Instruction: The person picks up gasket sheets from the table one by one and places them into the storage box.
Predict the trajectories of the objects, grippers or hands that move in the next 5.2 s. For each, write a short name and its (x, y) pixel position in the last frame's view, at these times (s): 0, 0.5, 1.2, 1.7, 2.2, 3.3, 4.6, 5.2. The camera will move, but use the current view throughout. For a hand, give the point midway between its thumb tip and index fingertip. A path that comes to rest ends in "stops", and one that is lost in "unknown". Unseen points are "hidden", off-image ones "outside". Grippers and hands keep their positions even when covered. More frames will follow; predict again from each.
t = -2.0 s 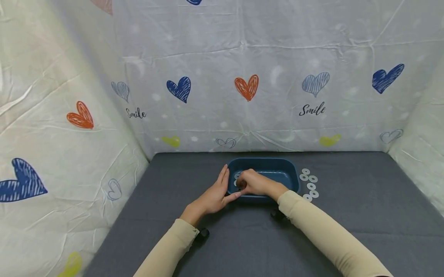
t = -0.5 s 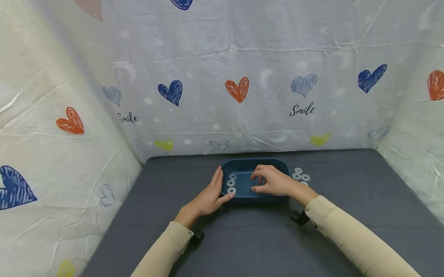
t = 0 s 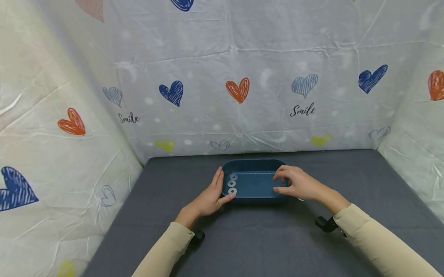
right hand: (258, 185) (274, 184) (289, 180) (294, 177) (292, 175) (289, 176) (291, 174) (281, 175)

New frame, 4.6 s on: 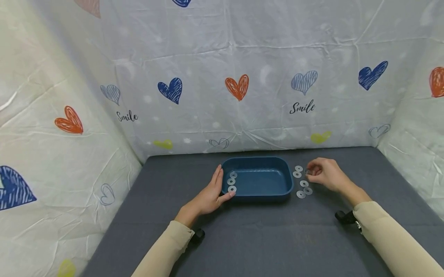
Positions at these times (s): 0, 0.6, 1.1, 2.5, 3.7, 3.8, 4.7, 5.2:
small metal ring gasket: (308, 172) (297, 173) (288, 174) (260, 173) (243, 175) stops
right hand: (291, 172) (280, 173) (271, 175) (244, 173) (229, 174) stops

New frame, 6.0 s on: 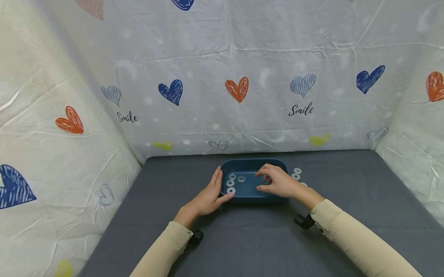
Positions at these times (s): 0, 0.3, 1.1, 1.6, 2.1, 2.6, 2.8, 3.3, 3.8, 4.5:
small metal ring gasket: (306, 193) (306, 193) (306, 193) (306, 193) (306, 193) (306, 192) (306, 193) (307, 194) (309, 192) (297, 181)
right hand: (241, 181) (249, 181) (274, 185) (288, 186) (291, 190) (289, 190) (290, 191) (292, 193) (292, 192) (280, 181)

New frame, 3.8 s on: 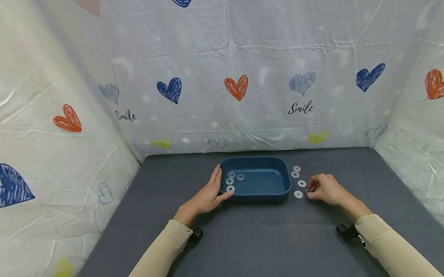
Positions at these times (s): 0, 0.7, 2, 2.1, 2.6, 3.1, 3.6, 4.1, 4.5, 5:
small metal ring gasket: (308, 190) (297, 179) (268, 178) (266, 178) (259, 179) (250, 179) (242, 181) (240, 184) stops
right hand: (291, 190) (279, 179) (252, 180) (250, 180) (244, 180) (235, 179) (228, 181) (224, 184) (224, 181) (231, 184)

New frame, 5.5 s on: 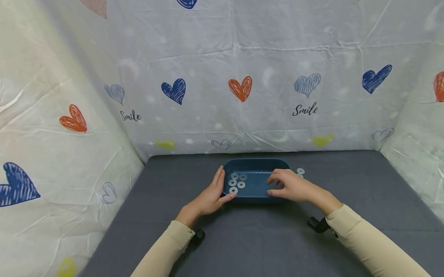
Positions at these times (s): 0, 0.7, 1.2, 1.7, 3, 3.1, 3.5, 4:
small metal ring gasket: (305, 186) (305, 186) (305, 186) (305, 186) (304, 186) (304, 187) (305, 188) (301, 176)
right hand: (252, 188) (286, 185) (289, 183) (288, 183) (290, 184) (290, 184) (290, 182) (286, 176)

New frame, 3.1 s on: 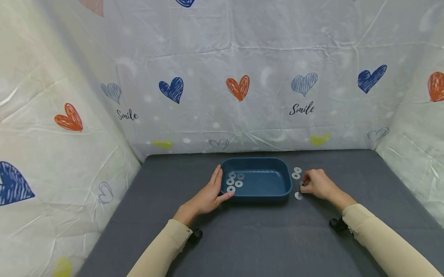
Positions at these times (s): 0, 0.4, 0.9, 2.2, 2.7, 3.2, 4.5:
small metal ring gasket: (301, 185) (302, 186) (299, 175) (256, 182) (247, 187) (242, 190) (242, 189)
right hand: (287, 183) (287, 180) (283, 175) (240, 181) (231, 186) (227, 188) (257, 180)

